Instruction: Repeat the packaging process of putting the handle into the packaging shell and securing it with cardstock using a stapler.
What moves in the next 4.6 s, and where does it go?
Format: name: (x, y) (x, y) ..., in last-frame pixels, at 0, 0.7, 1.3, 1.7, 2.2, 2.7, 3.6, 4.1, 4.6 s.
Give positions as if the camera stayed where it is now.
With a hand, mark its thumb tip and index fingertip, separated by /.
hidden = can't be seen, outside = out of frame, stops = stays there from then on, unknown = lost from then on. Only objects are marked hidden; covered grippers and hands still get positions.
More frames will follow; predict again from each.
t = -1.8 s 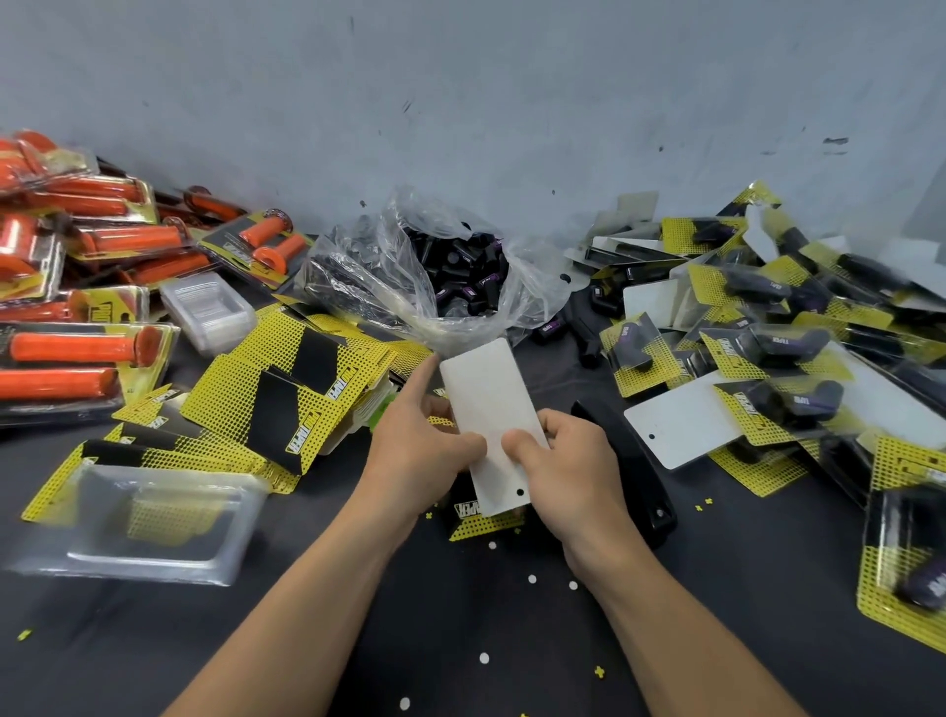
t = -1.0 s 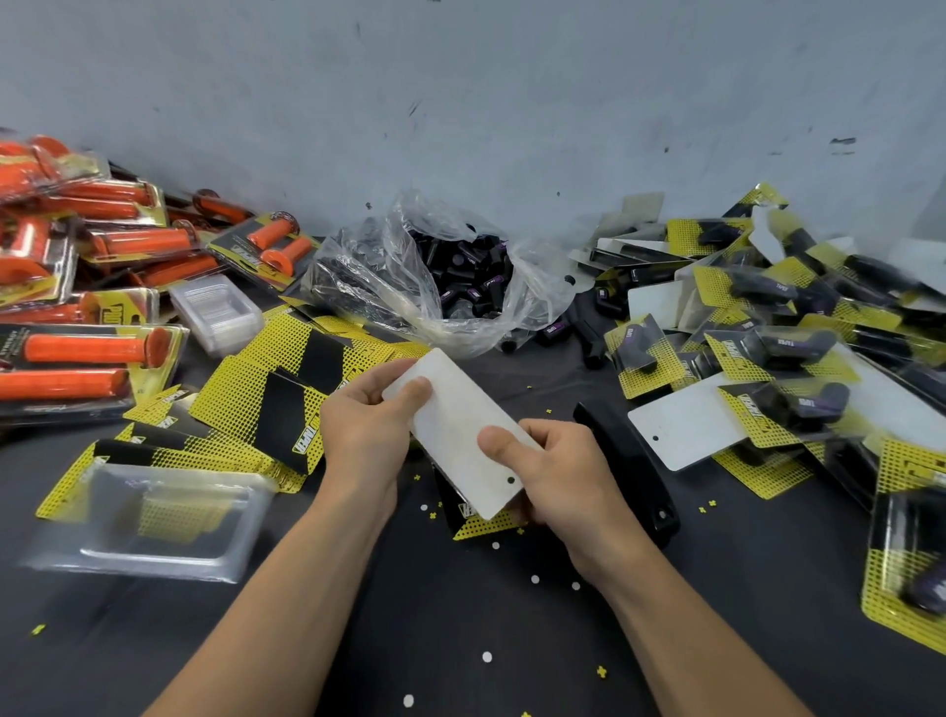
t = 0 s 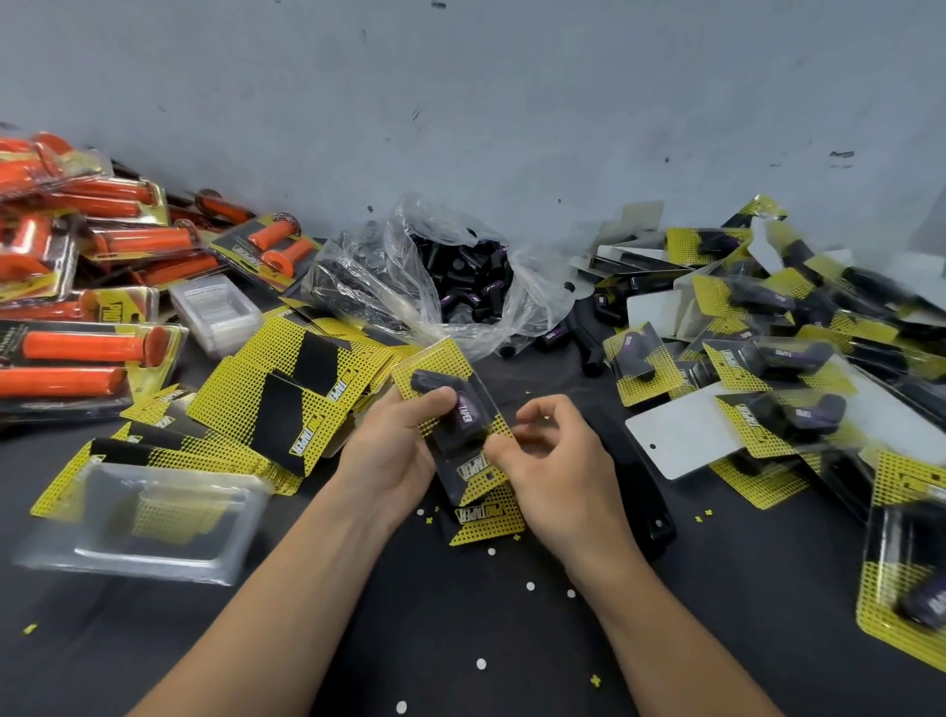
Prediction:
assembled blister pack with black handle and yellow card: (458, 418) (457, 406) (444, 398) (444, 386) (454, 380) (476, 387) (473, 384) (473, 391) (460, 397)
black stapler: (640, 491) (640, 491) (543, 483) (541, 465) (510, 468) (516, 465) (525, 459) (515, 447) (574, 491)
left hand: (459, 399)/(456, 379) (459, 391)/(462, 387) (443, 393)/(424, 389) (432, 380)/(442, 360) (444, 376)/(453, 357) (467, 388)/(482, 373) (463, 385)/(475, 372) (468, 389)/(476, 376) (452, 381)/(452, 375)
right hand: (485, 439)/(510, 425) (514, 420)/(519, 387) (502, 497)/(556, 455) (504, 487)/(527, 459) (481, 499)/(505, 459) (487, 477)/(507, 455) (493, 473)/(505, 456) (497, 462)/(503, 461) (549, 416)/(569, 367)

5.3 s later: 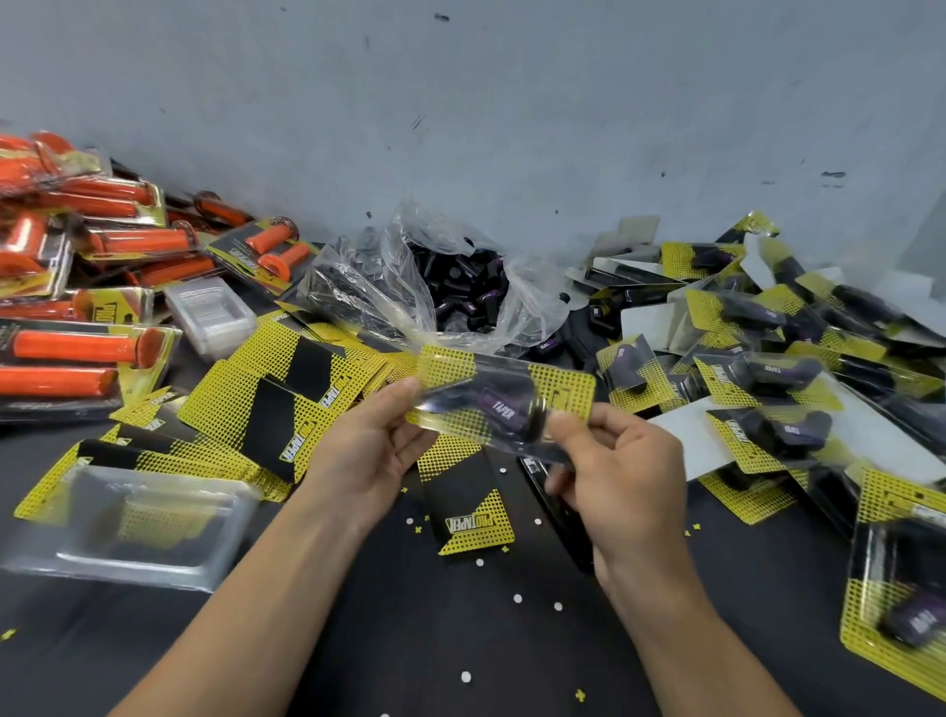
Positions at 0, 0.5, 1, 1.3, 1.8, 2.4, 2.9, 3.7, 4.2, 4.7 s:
assembled blister pack with black handle and yellow card: (500, 402) (518, 424) hidden hidden hidden hidden hidden hidden hidden hidden
yellow and black backing card with white back: (463, 494) (463, 494) (463, 494) (463, 494) (425, 475) (422, 454) (411, 485) (413, 475) (447, 454) (486, 387)
clear plastic blister shell: hidden hidden hidden hidden hidden hidden hidden (194, 515) (295, 383) (430, 464)
left hand: (423, 386)/(428, 386) (434, 393)/(448, 398) (402, 378)/(439, 409) (376, 359)/(396, 378) (338, 432)/(308, 342) (382, 413)/(393, 380) (139, 493)/(186, 459) (147, 474)/(141, 479) (242, 379)/(221, 386) (399, 457)/(378, 456)
right hand: (554, 410)/(543, 416) (566, 440)/(562, 455) (554, 435)/(538, 417) (548, 439)/(518, 433) (424, 521)/(427, 462) (509, 494)/(466, 441) (484, 520)/(466, 459) (485, 527)/(466, 468) (483, 516)/(473, 458) (530, 472)/(521, 443)

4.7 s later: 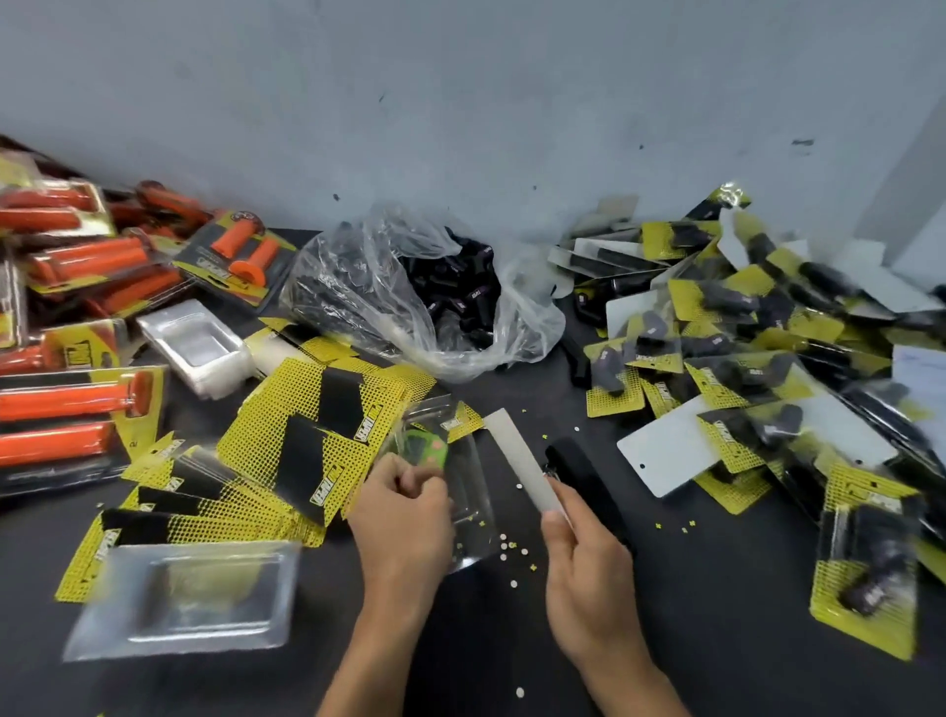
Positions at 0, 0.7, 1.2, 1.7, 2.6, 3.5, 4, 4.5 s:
yellow and black backing card with white back: (529, 470) (502, 596) (475, 585) (480, 564) hidden hidden hidden hidden
clear plastic blister shell: (446, 480) (448, 467) (446, 469) (450, 465) (506, 442) stops
handful of black handles: hidden hidden hidden hidden (480, 296) (458, 294) (457, 303) (478, 279)
left hand: (424, 489)/(409, 499) (435, 501)/(434, 470) (450, 480)/(440, 459) (452, 483)/(446, 465) (459, 265)/(449, 275) (449, 307)/(444, 286) (446, 310)/(455, 268) (469, 257)/(478, 211)
right hand: (553, 504)/(538, 469) (573, 671)/(505, 567) (517, 659)/(529, 611) (469, 308)/(447, 285) (483, 298)/(490, 277) (447, 339)/(466, 278) (455, 315)/(454, 286) (483, 264)/(473, 238)

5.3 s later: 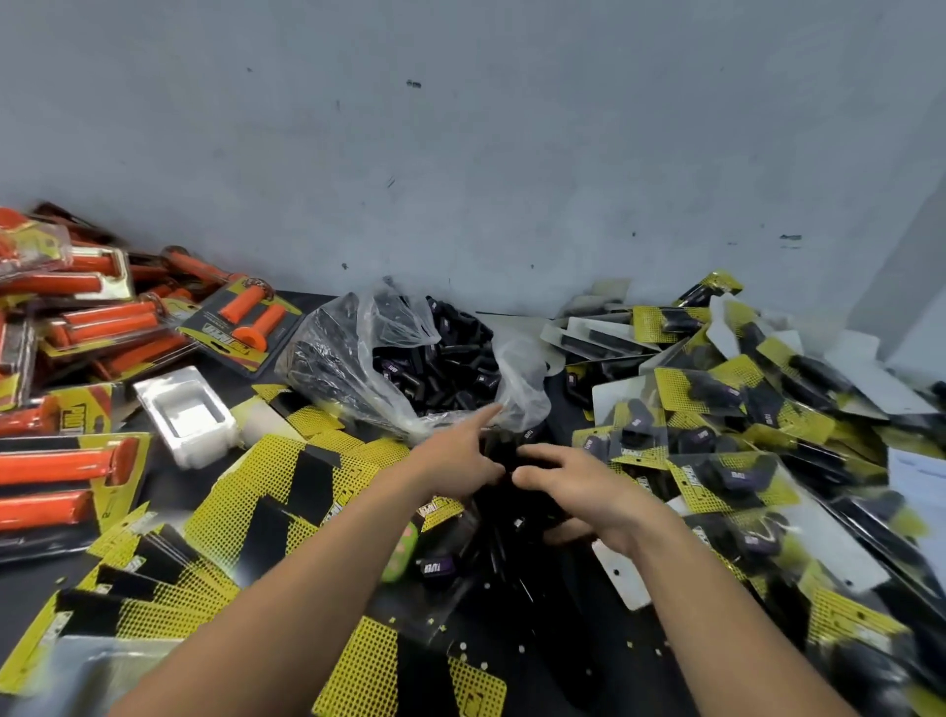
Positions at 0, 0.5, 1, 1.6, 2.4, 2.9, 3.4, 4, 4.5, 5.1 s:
yellow and black backing card with white back: (414, 676) (414, 676) (414, 676) (414, 676) (414, 676) (414, 676) (414, 676) outside outside outside
clear plastic blister shell: (439, 599) (439, 599) (439, 599) (439, 599) (439, 599) (439, 599) (439, 599) (439, 599) (424, 626) (423, 548)
black angled handle with purple label: hidden hidden hidden hidden hidden (565, 458) (571, 447) (534, 645) (512, 677) (466, 603)
handful of black handles: (506, 510) (496, 533) stops
handful of black handles: hidden (449, 382) (455, 415) (473, 406) (511, 345) (522, 488) stops
left hand: (496, 469)/(503, 402) (449, 364)/(456, 364) (432, 449)/(457, 378) (467, 407)/(467, 396) (487, 365)/(498, 300) (458, 439)/(481, 397) (454, 405)/(464, 369) (360, 646)/(380, 617) (383, 613)/(380, 652) (348, 568)/(362, 595)
right hand: (513, 475)/(507, 458) (455, 376)/(444, 355) (463, 453)/(453, 400) (491, 447)/(461, 430) (499, 391)/(478, 342) (538, 461)/(537, 459) (544, 447)/(544, 458) (501, 646)/(512, 646) (479, 701)/(494, 706) (444, 578)/(435, 593)

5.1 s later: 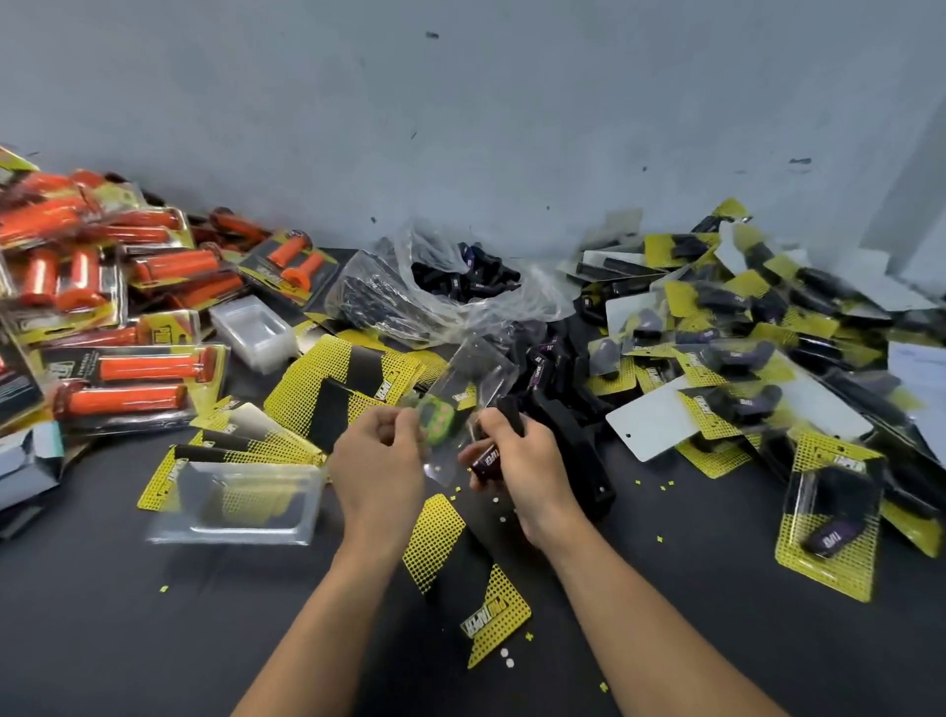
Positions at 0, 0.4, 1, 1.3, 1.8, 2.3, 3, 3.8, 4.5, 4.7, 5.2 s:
yellow and black backing card with white back: (461, 579) (461, 579) (461, 579) (461, 579) (461, 579) (461, 579) (468, 515) (474, 479) (507, 493) stops
clear plastic blister shell: (461, 402) (465, 429) (486, 448) (487, 449) (489, 481) (462, 433) (441, 422) (449, 389) (486, 389) (476, 395) (487, 392)
black angled handle with purple label: (498, 436) (509, 449) (534, 420) (512, 431) (487, 464) (447, 422) (419, 408) (422, 380) (484, 393) (478, 405) (488, 401)
left hand: (402, 407)/(415, 425) (437, 406)/(451, 390) (457, 382)/(509, 403) (455, 383)/(510, 400) (488, 440)/(526, 417) (460, 428)/(470, 382) (434, 417)/(430, 360) (438, 403)/(437, 366) (462, 407)/(450, 390) (450, 408)/(448, 403) (463, 444)/(454, 390)
right hand: (480, 416)/(472, 430) (486, 440)/(483, 459) (526, 410)/(536, 409) (507, 437)/(501, 409) (495, 442)/(473, 432) (489, 433)/(494, 453) (497, 521)/(486, 527) (489, 470)/(471, 461) (506, 446)/(501, 461) (498, 450)/(494, 465) (511, 445)/(510, 465)

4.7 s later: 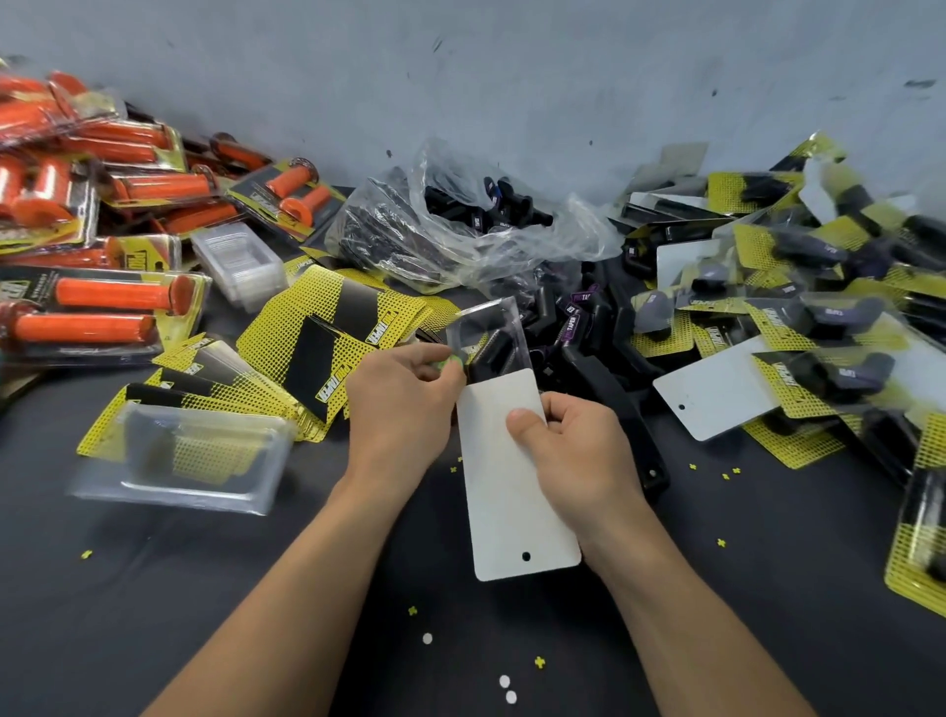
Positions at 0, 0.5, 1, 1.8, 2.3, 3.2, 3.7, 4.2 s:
yellow and black backing card with white back: (514, 475) (520, 470) (522, 458) (516, 470) (515, 458) (479, 412) (483, 383) (466, 411)
clear plastic blister shell: (491, 343) (506, 341) (513, 331) (502, 343) (508, 345) (500, 362) (495, 373) (461, 401)
black angled handle with purple label: (492, 353) (505, 350) (513, 339) (507, 348) (513, 348) (504, 366) (499, 377) (456, 393)
left hand: (457, 357)/(455, 350) (470, 402)/(464, 335) (473, 386)/(484, 340) (485, 452)/(484, 344) (475, 383)/(478, 357) (449, 346)/(457, 350) (481, 331)/(471, 324) (442, 356)/(457, 329)
right hand: (515, 411)/(508, 430) (531, 406)/(529, 431) (534, 395)/(539, 435) (534, 400)/(547, 452) (530, 385)/(564, 460) (496, 407)/(503, 468) (483, 424)/(515, 470) (425, 462)/(470, 439)

